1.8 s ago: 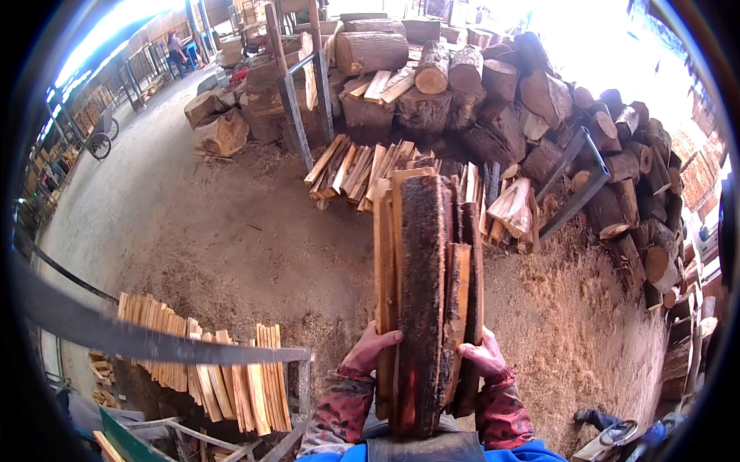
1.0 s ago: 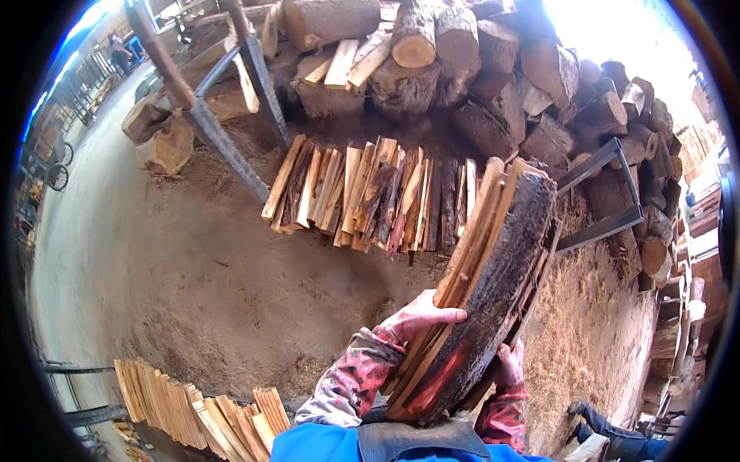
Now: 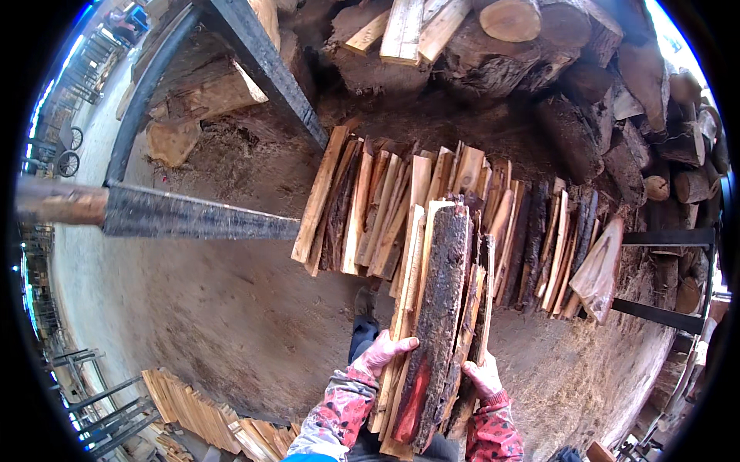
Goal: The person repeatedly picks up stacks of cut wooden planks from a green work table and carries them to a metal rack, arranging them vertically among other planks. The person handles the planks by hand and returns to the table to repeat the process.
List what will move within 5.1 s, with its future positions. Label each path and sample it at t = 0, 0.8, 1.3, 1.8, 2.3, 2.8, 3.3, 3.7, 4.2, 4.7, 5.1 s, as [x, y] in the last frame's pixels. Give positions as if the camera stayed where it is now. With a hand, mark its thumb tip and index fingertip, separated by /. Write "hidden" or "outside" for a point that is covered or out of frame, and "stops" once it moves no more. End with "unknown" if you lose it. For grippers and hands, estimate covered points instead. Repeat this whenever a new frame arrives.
bundle of bark-edged planks: [437, 323] [335, 176] [339, 174] [358, 182] stops
wide tapered wood slab: [600, 271] [600, 271] [600, 271] [600, 271] [600, 271] [600, 271] [600, 271] [600, 271] [586, 262] [590, 272] [601, 277]
left hand: [417, 340]/[419, 328] [334, 228]/[299, 200] [327, 222]/[298, 197] [320, 223]/[298, 199] [321, 286]/[297, 268] [400, 336]/[385, 320] [373, 319]/[358, 310] [391, 349]/[375, 341] [456, 396]/[432, 390] [471, 404]/[450, 402] [474, 404]/[453, 401]
right hand: [463, 364]/[465, 342] [338, 252]/[368, 236] [340, 264]/[362, 242] [405, 361]/[418, 351] [443, 332]/[447, 333] [509, 342]/[508, 343] [524, 355]/[525, 356] [562, 319]/[562, 325] [582, 284]/[582, 284] [591, 276]/[590, 276] [597, 288]/[596, 287]

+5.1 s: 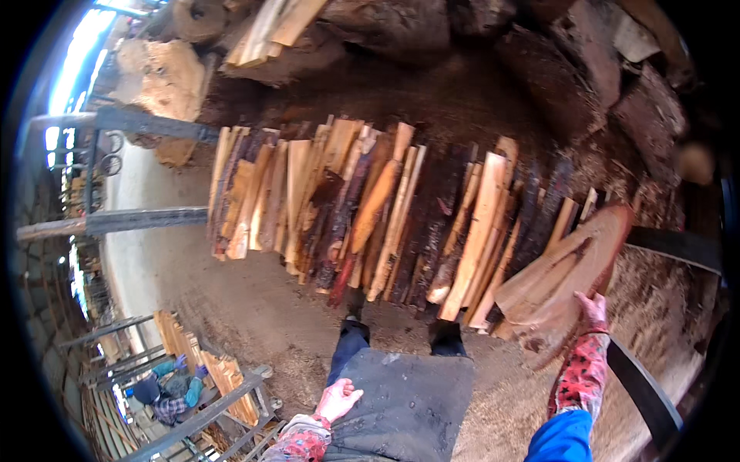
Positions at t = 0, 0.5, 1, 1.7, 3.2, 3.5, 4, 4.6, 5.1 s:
wide tapered wood slab: [563, 283] [563, 283] [567, 319] [406, 327] [242, 243] [265, 229] stops
left hand: [361, 393]/[348, 383] [404, 333]/[396, 316] [564, 317]/[563, 286] [454, 310]/[426, 284] [264, 287]/[269, 281] [287, 270]/[288, 268] [285, 265]/[289, 262] [280, 267]/[284, 263] [283, 289]/[283, 283]
right hand: [578, 293]/[579, 291] [537, 320]/[544, 316] [540, 349]/[545, 346] [483, 347]/[487, 340] [335, 246]/[337, 255] [333, 226]/[355, 209] [320, 231]/[337, 223] [317, 231]/[327, 224] [325, 256]/[338, 249]

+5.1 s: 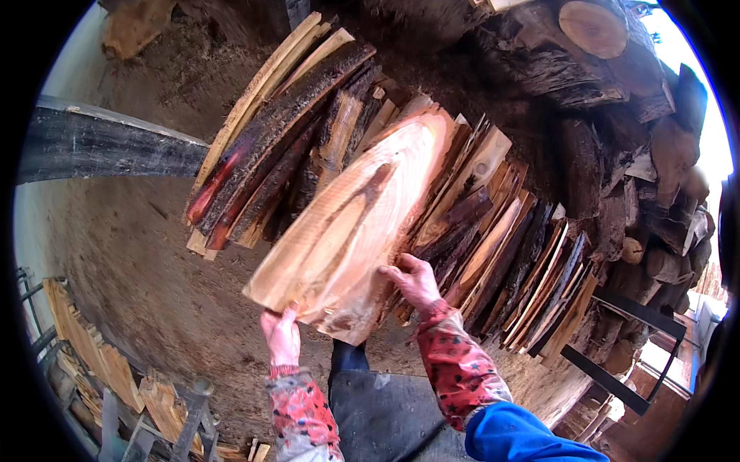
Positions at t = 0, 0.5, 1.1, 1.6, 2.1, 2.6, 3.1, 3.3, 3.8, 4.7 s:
wide tapered wood slab: [353, 225] [328, 241] [325, 240] [321, 244] [341, 265] [341, 265] [341, 265] [341, 265] [341, 265] hidden
left hand: [293, 304]/[280, 290] [275, 298]/[268, 287] [270, 289]/[268, 288] [288, 304]/[289, 300] [325, 345]/[317, 343] [375, 408]/[375, 407] [397, 421]/[399, 418] [390, 433]/[391, 430] [403, 448]/[404, 443] [435, 426]/[440, 420]
right hand: [382, 269]/[386, 258] [364, 275]/[376, 275] [346, 280]/[359, 262] [385, 334]/[395, 318] [402, 352]/[407, 338] [468, 321]/[467, 310] [479, 327]/[483, 322] [445, 364]/[449, 352] [388, 387]/[393, 380] [304, 422]/[302, 415]

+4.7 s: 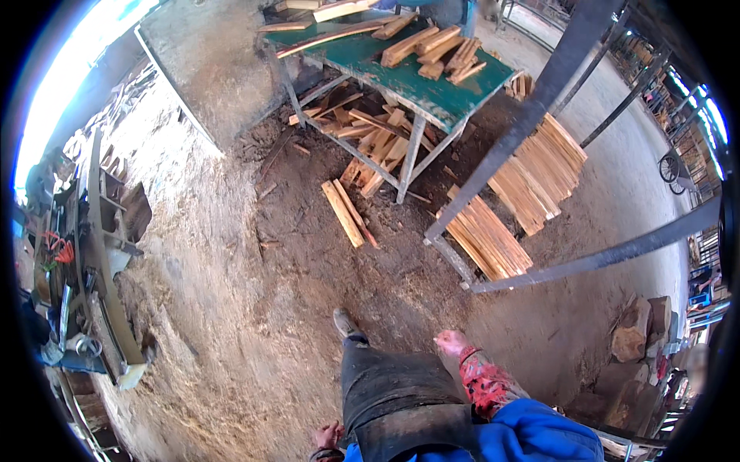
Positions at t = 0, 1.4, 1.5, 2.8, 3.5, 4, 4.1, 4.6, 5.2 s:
long dark bark-covered plank: [335, 36] [335, 36] [335, 36] [313, 46] [258, 43] [268, 45] [272, 44] [287, 43] [291, 44]
flat light plank with small knot: [286, 25] [286, 25] [286, 25] [286, 25] [286, 25] [295, 37] [306, 39] [322, 60] [318, 59]
left hand: [336, 422]/[337, 426] [250, 282]/[252, 290] [247, 278]/[249, 286] [263, 123]/[266, 128] [267, 74]/[269, 75] [271, 74]/[275, 76] [274, 73]/[278, 75] [290, 70]/[294, 72] [290, 69]/[293, 71]
right hand: [433, 340]/[436, 341] [328, 149]/[336, 146] [330, 143]/[338, 139] [341, 80]/[342, 66] [284, 70]/[294, 56] [308, 63]/[318, 62] [316, 64]/[323, 68] [321, 75]/[327, 82] [312, 64]/[320, 69]

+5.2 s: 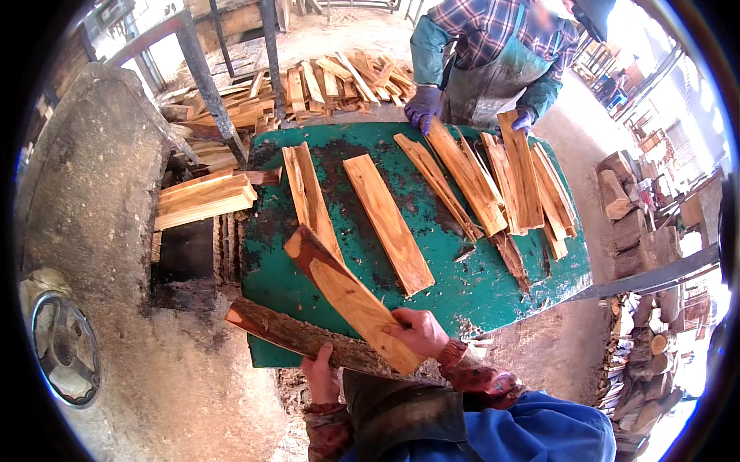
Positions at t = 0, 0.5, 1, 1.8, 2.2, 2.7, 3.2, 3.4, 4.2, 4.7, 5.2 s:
long dark bark-covered plank: [333, 348] [345, 354] [333, 343] [316, 348] [348, 348] [352, 347] [352, 352] [351, 350] [351, 345] hidden hidden
flat light plank with small knot: [353, 298] [422, 205] [422, 205] hidden hidden hidden hidden hidden hidden hidden hidden
grooved light plank: [311, 202] [311, 202] [304, 209] [319, 335] [314, 339] [311, 337] stops
narrow split wood strip: [437, 185] [437, 185] [437, 185] [437, 185] [437, 185] [437, 169] [434, 227] [451, 232] [405, 239] [310, 321] [314, 324]
short bark scrap: [511, 261] [511, 261] [511, 261] [511, 261] [511, 261] [511, 261] [511, 261] [451, 261] [440, 253] [342, 305] [339, 307]
left hand: [328, 345]/[318, 335] [332, 346]/[315, 334] [329, 342]/[319, 331] [309, 340]/[307, 332] [302, 343]/[302, 335] [298, 340]/[298, 330] [292, 338]/[292, 330] [290, 336]/[291, 327] [291, 332]/[294, 323] [284, 338]/[306, 320] [299, 327]/[308, 322]
right hand: [387, 329]/[392, 318] [362, 264]/[367, 228] [327, 268]/[326, 230] [371, 325]/[367, 301] [417, 264]/[422, 247] [435, 218]/[446, 197] [457, 286]/[462, 260] [464, 300]/[471, 273] [423, 302]/[433, 268] [346, 353]/[339, 326] [381, 330]/[379, 310]

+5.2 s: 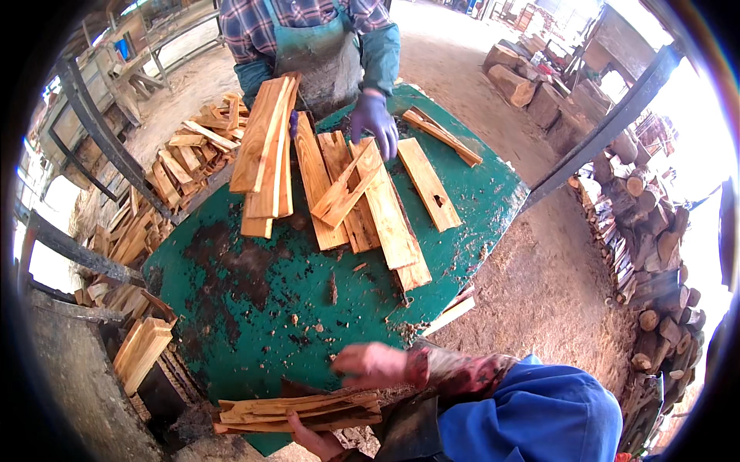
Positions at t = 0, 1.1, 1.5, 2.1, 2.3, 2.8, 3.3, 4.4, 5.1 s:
long dark bark-covered plank: hidden [373, 394] [369, 397] [388, 393] [407, 392] [401, 393] [395, 393] [393, 391] [393, 385]
light plank with knot hole: [429, 184] [449, 199] [467, 200] [387, 240] [323, 348] [295, 385] [302, 385] [300, 385] [291, 385]
short pointed wood shard: [345, 188] [345, 188] [345, 188] [345, 188] [345, 188] [345, 188] [345, 188] [400, 289] [317, 368]
left hand: [288, 413]/[295, 399] [282, 419]/[288, 410] [275, 423]/[280, 413] [291, 423]/[293, 413] [306, 414]/[296, 409] [291, 402]/[292, 395] [290, 423]/[292, 414] [286, 422]/[289, 412] [287, 414]/[286, 406]
right hand: [352, 379]/[338, 364] [460, 218]/[458, 216] [478, 218]/[479, 216] [449, 275]/[446, 264] [399, 337]/[390, 327] [358, 389]/[341, 375] [355, 189]/[343, 175] [417, 304]/[414, 296] [378, 241]/[393, 211]

